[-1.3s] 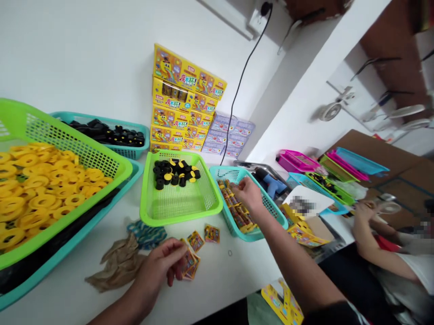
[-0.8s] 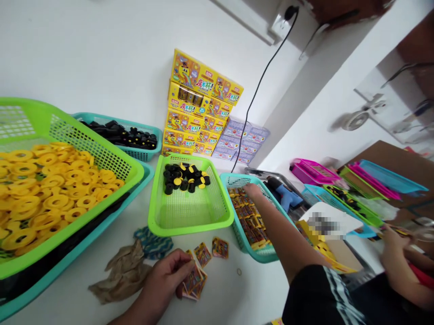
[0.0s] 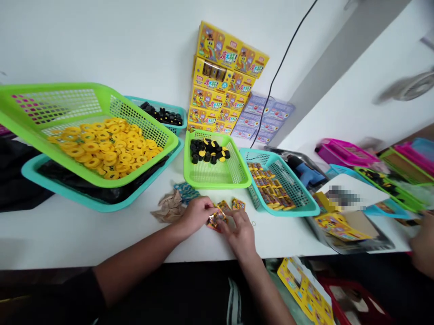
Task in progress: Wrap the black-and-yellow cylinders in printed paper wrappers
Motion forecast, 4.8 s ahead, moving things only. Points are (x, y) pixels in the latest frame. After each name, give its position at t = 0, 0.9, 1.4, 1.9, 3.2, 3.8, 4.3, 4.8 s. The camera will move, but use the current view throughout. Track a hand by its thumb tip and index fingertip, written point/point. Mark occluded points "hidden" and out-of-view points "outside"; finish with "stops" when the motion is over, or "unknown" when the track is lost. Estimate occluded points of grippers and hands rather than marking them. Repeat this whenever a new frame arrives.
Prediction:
printed paper wrapper: (216, 218) (220, 206) (212, 195) (216, 199) (222, 212) (221, 213) (222, 221) (221, 214)
black-and-yellow cylinder: hidden hidden hidden hidden (226, 198) (227, 200) (229, 211) (228, 203)
left hand: (216, 208)/(213, 212) (220, 200)/(215, 207) (213, 186)/(208, 199) (220, 196)/(211, 201) (223, 206)/(221, 206) (223, 208)/(224, 209) (226, 215)/(227, 216) (221, 207)/(221, 206)
right hand: (221, 219)/(224, 214) (224, 209)/(225, 206) (207, 163)/(211, 164) unknown

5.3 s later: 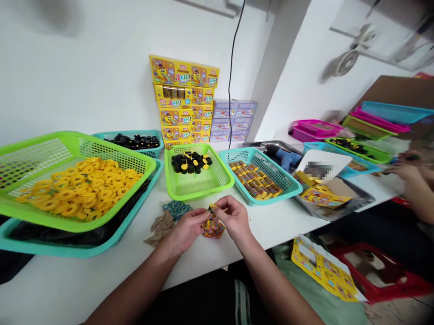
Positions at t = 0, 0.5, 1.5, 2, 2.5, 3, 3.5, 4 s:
printed paper wrapper: (210, 221) (207, 221) (207, 220) (208, 213) (202, 213) (201, 211) (203, 210) (206, 212)
black-and-yellow cylinder: (213, 212) (208, 218) (209, 217) (211, 213) (203, 215) (202, 213) (204, 214) (206, 214)
left hand: (209, 213)/(209, 214) (209, 211)/(208, 216) (206, 212)/(209, 213) (201, 204)/(209, 211) (200, 206)/(202, 205) (201, 203)/(204, 204) (202, 205)/(205, 207) (203, 206)/(206, 209)
right hand: (213, 206)/(217, 208) (213, 206)/(215, 208) (207, 217)/(212, 210) (211, 216)/(214, 211) (204, 222)/(202, 211) (206, 220)/(204, 207) (208, 220)/(204, 207) (208, 217)/(204, 208)

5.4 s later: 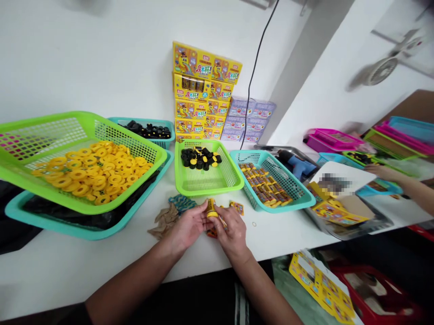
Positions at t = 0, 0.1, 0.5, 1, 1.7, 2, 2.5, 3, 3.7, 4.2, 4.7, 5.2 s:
black-and-yellow cylinder: (212, 211) (210, 213) (212, 212) (212, 214) (213, 213) (214, 214) (261, 159) hidden hidden hidden hidden hidden
printed paper wrapper: hidden hidden hidden hidden hidden hidden hidden hidden hidden (217, 219) (213, 215) (212, 202)
left hand: (209, 203)/(214, 206) (210, 204)/(213, 208) (211, 205)/(213, 208) (213, 208)/(214, 211) (215, 210)/(213, 211) (213, 207)/(213, 207) (218, 211)/(211, 221) (214, 214)/(208, 217) (191, 216)/(187, 208) (216, 212)/(209, 219) (213, 208)/(207, 217) (212, 203)/(211, 211)
right hand: (214, 218)/(213, 208) (214, 218)/(212, 208) (216, 218)/(215, 208) (217, 219)/(212, 211) (220, 218)/(216, 216) (214, 222)/(213, 208) (260, 161)/(262, 159) (257, 162)/(258, 164) (230, 223)/(230, 227) (222, 229)/(225, 224) (225, 222)/(224, 219) (213, 204)/(217, 208)

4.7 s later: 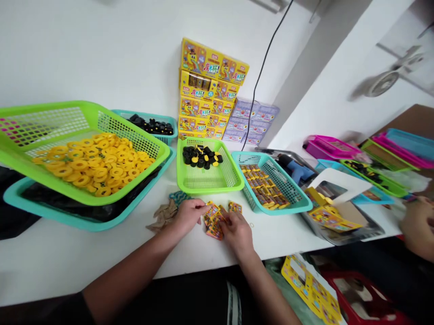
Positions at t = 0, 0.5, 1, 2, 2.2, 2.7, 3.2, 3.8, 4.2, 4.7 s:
printed paper wrapper: (212, 213) (212, 201) (211, 203) (217, 212) (221, 214) stops
black-and-yellow cylinder: hidden hidden hidden (231, 212) (232, 221) (231, 218) (234, 216) (229, 222) (231, 217) (218, 229)
left hand: (213, 206)/(206, 215) (213, 201)/(211, 210) (213, 201)/(206, 208) (218, 217)/(212, 215) (220, 221)/(216, 218) (220, 219)/(215, 219) (220, 218)/(215, 219) (221, 217)/(215, 220) (220, 214)/(214, 218) (219, 212)/(212, 216)
right hand: (223, 221)/(222, 218) (214, 202)/(217, 206) (200, 158)/(197, 155) (226, 219)/(225, 211) (227, 226)/(226, 218) (227, 222)/(226, 219) (231, 220)/(231, 215) (224, 228)/(226, 221) (227, 220)/(230, 214) (214, 230)/(215, 222)

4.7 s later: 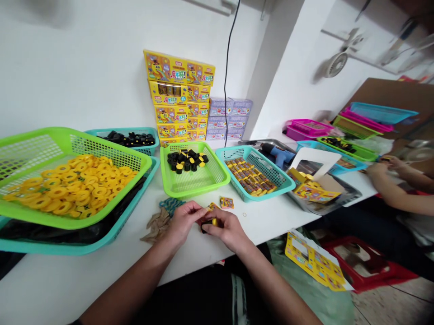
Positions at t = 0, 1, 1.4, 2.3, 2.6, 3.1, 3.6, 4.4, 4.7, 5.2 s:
printed paper wrapper: (211, 210) (214, 213) (213, 215) (215, 219) (218, 221) (217, 224) (218, 216) (211, 213) stops
black-and-yellow cylinder: (210, 225) (219, 225) (222, 229) (228, 226) (228, 223) (226, 222) (222, 217) (212, 211) stops
left hand: (208, 209)/(203, 214) (213, 218)/(209, 220) (213, 219)/(208, 218) (214, 223)/(208, 221) (217, 229)/(213, 223) (216, 232)/(216, 220) (218, 225)/(217, 221) (210, 213)/(210, 215) (209, 212)/(209, 215) (206, 205)/(209, 213)
right hand: (206, 226)/(206, 219) (216, 230)/(213, 224) (217, 235)/(212, 226) (224, 231)/(220, 222) (225, 226)/(225, 219) (222, 224)/(223, 219) (216, 220)/(214, 214) (212, 217)/(208, 203) (212, 216)/(209, 206) (212, 218)/(212, 209)

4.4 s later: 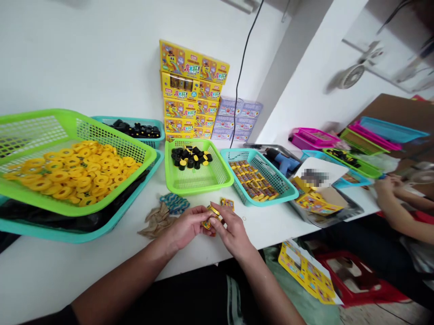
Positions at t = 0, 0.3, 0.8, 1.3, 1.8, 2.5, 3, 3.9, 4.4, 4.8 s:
printed paper wrapper: (212, 214) (213, 215) (212, 212) (205, 209) (206, 209) (207, 209) (206, 211) (208, 210) (208, 212) (210, 209)
left hand: (212, 214)/(211, 216) (211, 213)/(210, 216) (208, 205)/(210, 213) (205, 203)/(206, 205) (204, 203)/(208, 204) (205, 204)/(209, 206) stops
right hand: (213, 218)/(211, 203) (213, 217)/(211, 207) (213, 219)/(214, 209) (207, 219)/(206, 207) (208, 217)/(208, 204) (210, 217)/(211, 206) (211, 219)/(206, 213) (209, 219)/(208, 210) (210, 219)/(208, 208) (211, 219)/(213, 206)

